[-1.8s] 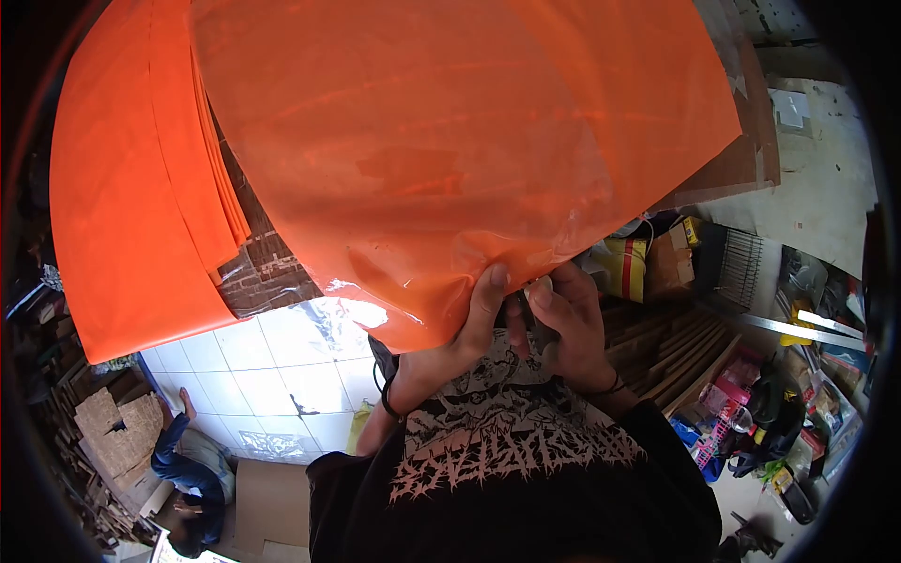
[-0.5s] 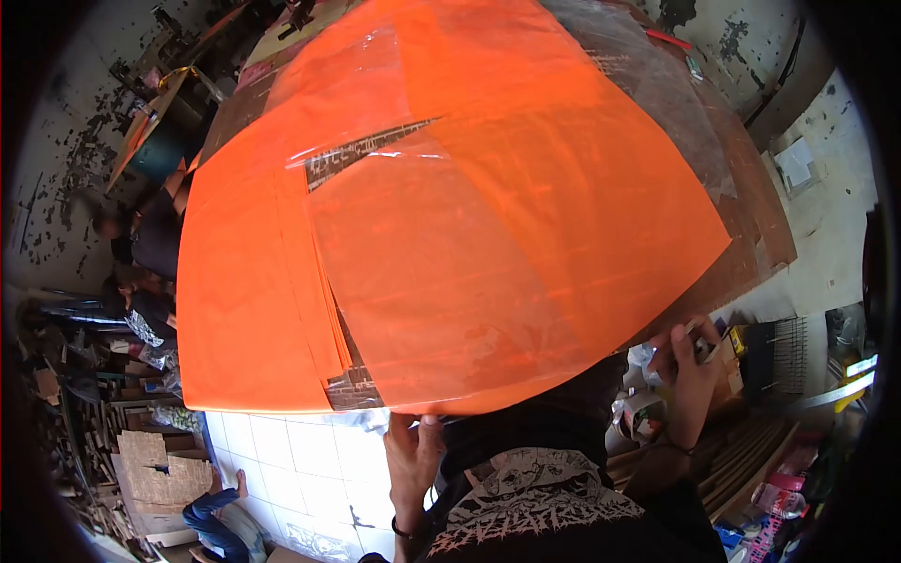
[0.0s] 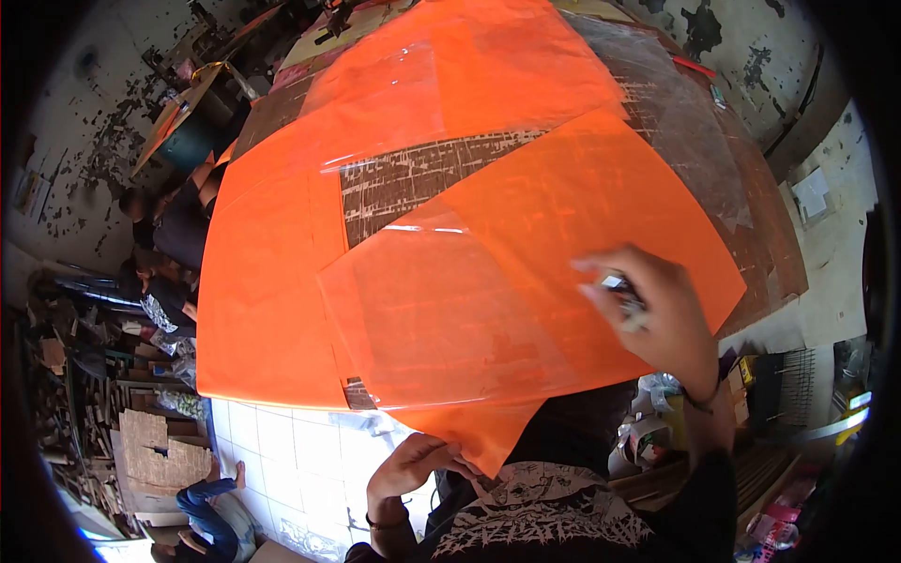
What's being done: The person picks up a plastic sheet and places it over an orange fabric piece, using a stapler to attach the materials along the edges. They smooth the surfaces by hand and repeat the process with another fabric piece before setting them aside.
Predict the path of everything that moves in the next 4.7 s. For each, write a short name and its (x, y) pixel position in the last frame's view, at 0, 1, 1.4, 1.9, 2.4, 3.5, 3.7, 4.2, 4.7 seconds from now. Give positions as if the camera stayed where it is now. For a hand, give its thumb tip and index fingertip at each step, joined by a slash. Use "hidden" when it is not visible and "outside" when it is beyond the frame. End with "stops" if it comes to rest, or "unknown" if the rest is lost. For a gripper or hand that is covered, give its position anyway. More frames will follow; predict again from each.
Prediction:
small metal stapler: (624, 293) (713, 186) (704, 187) (731, 197) (803, 218) (790, 210) (788, 207) stops
orange fabric sheet with clear panel: (528, 274) (493, 345) (501, 342) (509, 336) (511, 332) (498, 317) (493, 313) (478, 278) (463, 245)
clear plastic sheet: (676, 127) (676, 127) (676, 127) (695, 143) (738, 162) (725, 156) (727, 155) (725, 156) (723, 162)
left hand: (453, 450)/(471, 453) (244, 340)/(248, 333) (401, 390)/(390, 304) (467, 266)/(447, 202) (468, 249)/(445, 212) (449, 239)/(442, 201) (413, 254)/(398, 197) (359, 192)/(352, 187) (442, 265)/(428, 188)
right hand: (591, 291)/(595, 272) (694, 185)/(707, 171) (696, 186)/(707, 181) (731, 185)/(735, 174) (798, 193)/(799, 195) (783, 186)/(784, 192) (781, 184)/(782, 190) (779, 183)/(779, 189) (777, 176)/(779, 182)

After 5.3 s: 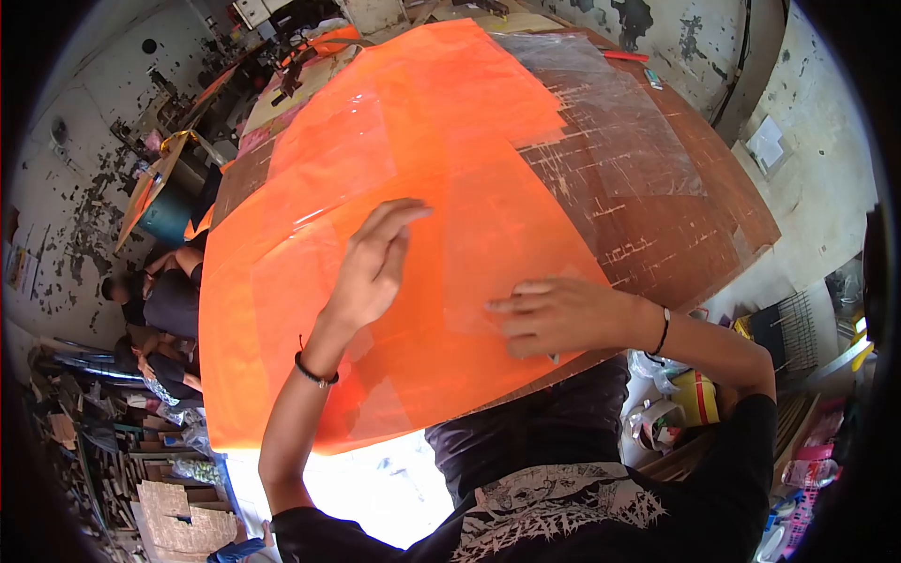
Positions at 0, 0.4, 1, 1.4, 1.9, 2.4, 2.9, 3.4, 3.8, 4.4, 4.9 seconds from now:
small metal stapler: (553, 356) (597, 369) (661, 375) (605, 347) (594, 388) (609, 356) (600, 355) (601, 354) (601, 355) (615, 372) (665, 300)
clear plastic sheet: (514, 253) (502, 284) (513, 268) (491, 270) (488, 280) (486, 277) (480, 272) (483, 264) (485, 264) (485, 279) (454, 298)
left hand: (423, 240)/(431, 211) (502, 288)/(504, 214) (520, 334)/(510, 259) (496, 400)/(500, 360) (504, 420)/(473, 366) (528, 420)/(517, 372) (522, 414)/(500, 362) (514, 416)/(499, 366) (499, 417)/(492, 375) (485, 417)/(495, 393) (348, 302)/(346, 275)
right hand: (534, 342)/(526, 338) (582, 356)/(580, 346) (633, 352)/(649, 352) (590, 348)/(602, 331) (569, 387)/(595, 371) (580, 358)/(604, 343) (578, 354)/(598, 339) (575, 353)/(594, 332) (576, 353)/(597, 333) (588, 376)/(604, 350) (621, 327)/(649, 286)

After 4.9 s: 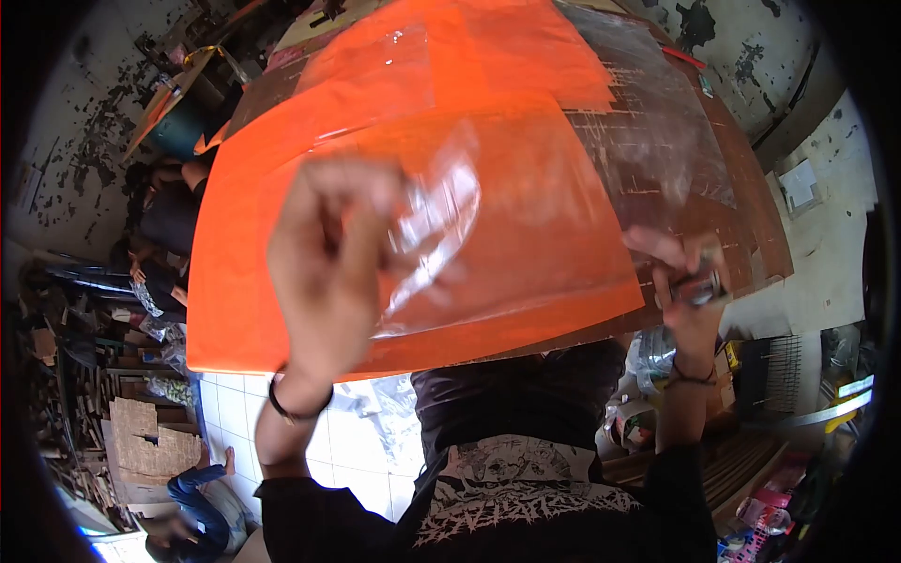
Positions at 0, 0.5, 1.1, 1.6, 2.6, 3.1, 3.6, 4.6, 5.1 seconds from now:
small metal stapler: (698, 286) (649, 211) (629, 212) (626, 214) (660, 286) (592, 110) (581, 94) (596, 91) (584, 93)
orange fabric sheet with clear panel: (436, 232) (436, 232) (436, 232) (436, 232) (436, 232) (436, 232) (436, 232) (448, 222) (451, 218)
clear plastic sheet: (500, 225) (533, 230) (529, 228) (528, 219) (546, 234) (538, 239) (539, 240) (536, 237) (539, 227)
left hand: (387, 200)/(390, 170) (433, 116)/(421, 89) (498, 165)/(466, 119) (495, 151)/(469, 116) (558, 118)/(521, 85) (552, 112)/(533, 91) (533, 100)/(531, 90) (543, 119)/(504, 95) (524, 82)/(514, 80)
right hand: (652, 301)/(684, 268) (615, 206)/(634, 213) (604, 214)/(616, 215) (600, 213)/(620, 216) (639, 286)/(659, 279) (579, 120)/(587, 119) (562, 109)/(576, 113) (578, 97)/(587, 103) (556, 108)/(574, 107)

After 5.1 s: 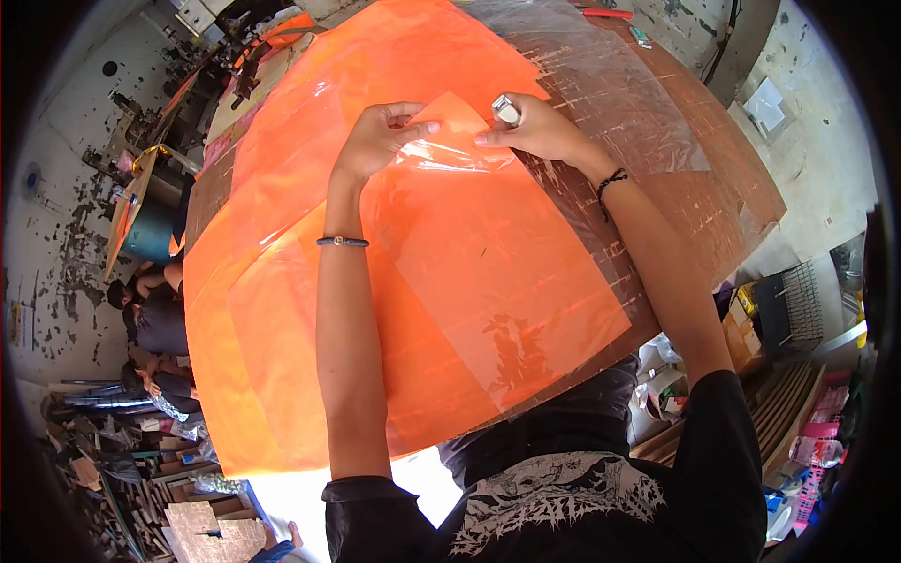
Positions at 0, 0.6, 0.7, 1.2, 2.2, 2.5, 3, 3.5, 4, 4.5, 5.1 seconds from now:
small metal stapler: (505, 110) (564, 187) (584, 214) (628, 356) (657, 372) stops
orange fabric sheet with clear panel: (408, 293) (405, 290) (409, 288) (421, 285) (426, 307) (426, 310) (424, 310) (422, 304) (422, 300) (424, 306) (429, 311)
clear plastic sheet: (500, 274) (495, 263) (498, 264) (501, 280) (522, 311) (522, 306) (521, 302) (525, 309) (524, 308) (518, 303) (508, 293)
left hand: (436, 122)/(428, 120) (427, 96)/(426, 106) (416, 87)/(420, 96) (455, 98)/(442, 109) (491, 126)/(480, 137) (493, 123)/(481, 135) (492, 119)/(483, 130) (492, 121)/(482, 126) (493, 124)/(482, 133) (492, 139)/(469, 142) (428, 165)/(415, 150)
right hand: (478, 140)/(501, 127) (542, 217)/(558, 198) (559, 245)/(577, 225) (579, 378)/(611, 361) (622, 372)/(639, 370) stops

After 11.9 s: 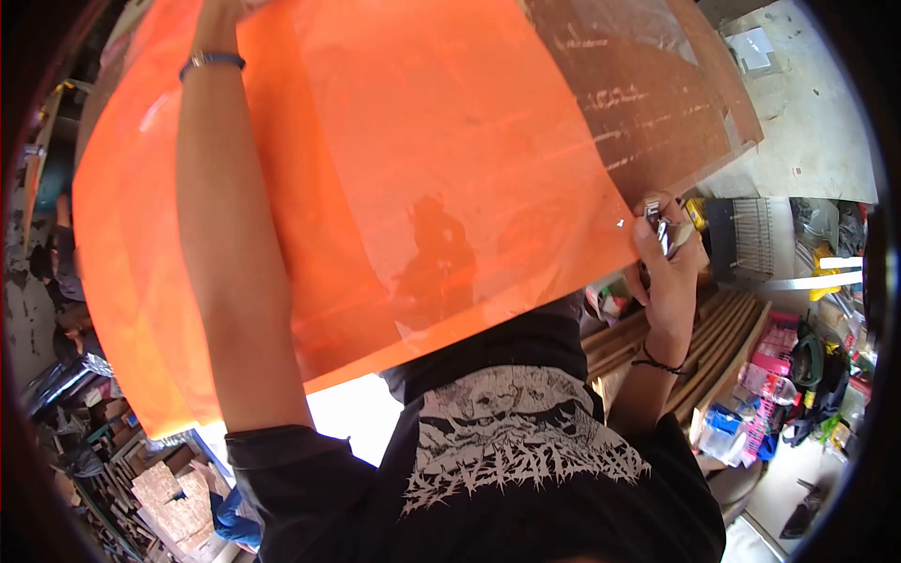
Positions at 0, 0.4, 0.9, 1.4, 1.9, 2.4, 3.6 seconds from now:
small metal stapler: (663, 229) (594, 90) (608, 289) (598, 306) (627, 280) (627, 262) (565, 338)
orange fabric sheet with clear panel: (345, 176) (344, 127) (390, 231) (382, 232) (400, 233) (398, 232) (390, 267)
clear plastic sheet: (458, 148) (442, 113) (477, 246) (435, 249) (439, 258) (431, 265) (419, 290)
right hand: (630, 212)/(635, 200) (557, 112)/(571, 88) (552, 285)/(586, 268) (559, 300)/(572, 286) (598, 271)/(599, 264) (582, 251)/(594, 244) (584, 320)/(547, 312)

